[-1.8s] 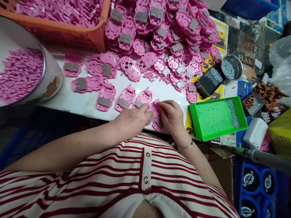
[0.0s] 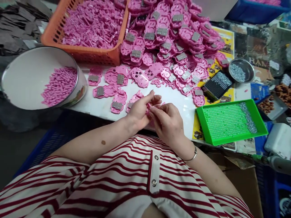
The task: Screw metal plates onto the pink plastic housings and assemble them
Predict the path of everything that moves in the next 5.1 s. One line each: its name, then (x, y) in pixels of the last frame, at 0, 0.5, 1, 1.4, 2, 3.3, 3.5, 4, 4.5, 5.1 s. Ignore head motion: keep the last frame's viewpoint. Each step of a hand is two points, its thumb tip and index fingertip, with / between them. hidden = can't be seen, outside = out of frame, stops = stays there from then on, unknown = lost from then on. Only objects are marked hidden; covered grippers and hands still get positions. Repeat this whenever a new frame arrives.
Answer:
pink housing with metal plate: hidden hidden hidden hidden (174, 127) (169, 124) stops
small pink plastic lever: (149, 109) (156, 109) (153, 113) (161, 120) (177, 109) (174, 114) stops
left hand: (153, 89)/(157, 95) (159, 99)/(163, 98) (156, 103)/(161, 101) (165, 107)/(169, 111) (177, 107)/(170, 114) (164, 134)/(166, 124) stops
right hand: (151, 115)/(150, 107) (153, 119)/(155, 114) (155, 126)/(155, 118) (169, 118)/(165, 113) (183, 113)/(185, 103) (176, 119)/(174, 115) (175, 119)/(173, 115) (175, 121)/(173, 119) (175, 122)/(173, 121) (175, 120)/(173, 117)

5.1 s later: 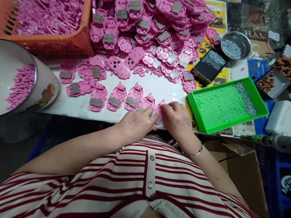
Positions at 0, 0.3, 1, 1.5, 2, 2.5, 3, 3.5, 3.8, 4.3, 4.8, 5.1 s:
right hand: (165, 110)/(163, 107) (165, 110)/(163, 105) (165, 111)/(163, 107) (162, 111)/(162, 104) (163, 109)/(162, 105) (164, 110)/(162, 105) (165, 109)/(164, 107) (164, 108)/(162, 104) (167, 111)/(168, 101) (165, 112)/(164, 106) stops

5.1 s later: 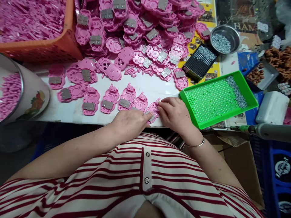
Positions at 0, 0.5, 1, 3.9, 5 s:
grey electric screwdriver: (276, 131) (276, 131) (276, 131) outside (256, 116)
pink housing with metal plate: (152, 111) (153, 112) (153, 111) (171, 115) (173, 117)
pink housing with metal plate: (140, 104) (140, 104) (140, 104) (165, 102) (165, 103)
left hand: (148, 121)/(151, 114) (148, 121)/(150, 114) (149, 121)/(151, 113) (174, 127)/(174, 107) (178, 128)/(180, 110)
right hand: (159, 108)/(158, 104) (158, 110)/(158, 103) (159, 109)/(157, 104) outside (211, 110)/(221, 89)

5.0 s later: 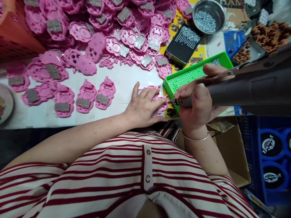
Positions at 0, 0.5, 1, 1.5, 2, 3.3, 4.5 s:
grey electric screwdriver: (236, 94) (245, 96) (255, 98) (271, 122) (266, 117) (244, 83) (256, 106)
left hand: (165, 118)/(166, 99) (164, 112)/(166, 98) (164, 112)/(166, 99) (163, 114)/(165, 102) (163, 114)/(165, 102) (164, 113)/(167, 102) (168, 111)/(166, 108)

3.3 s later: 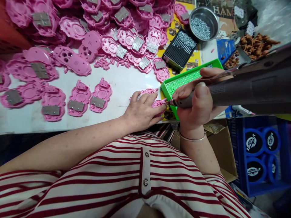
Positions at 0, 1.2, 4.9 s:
pink housing with metal plate: (145, 95) (148, 98) (146, 88)
left hand: (161, 116)/(164, 105) (166, 115)/(164, 111) (153, 90)/(149, 86)

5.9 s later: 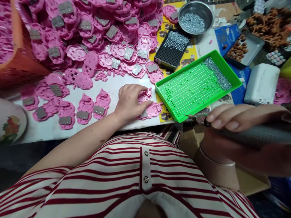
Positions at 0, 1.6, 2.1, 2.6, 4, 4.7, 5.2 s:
grey electric screwdriver: (259, 133) (194, 66) (191, 53) (189, 41) hidden hidden (192, 84)
pink housing with metal plate: (144, 97) (143, 96) (144, 95) (145, 95) (145, 103) stops
left hand: (152, 101)/(147, 91) (150, 95)/(149, 92) (150, 95)/(151, 92) (151, 95)/(151, 92) (158, 107)/(157, 95) (156, 105)/(155, 105) (151, 102)/(151, 105)
right hand: outside/(283, 111) (157, 67)/(166, 50) unknown

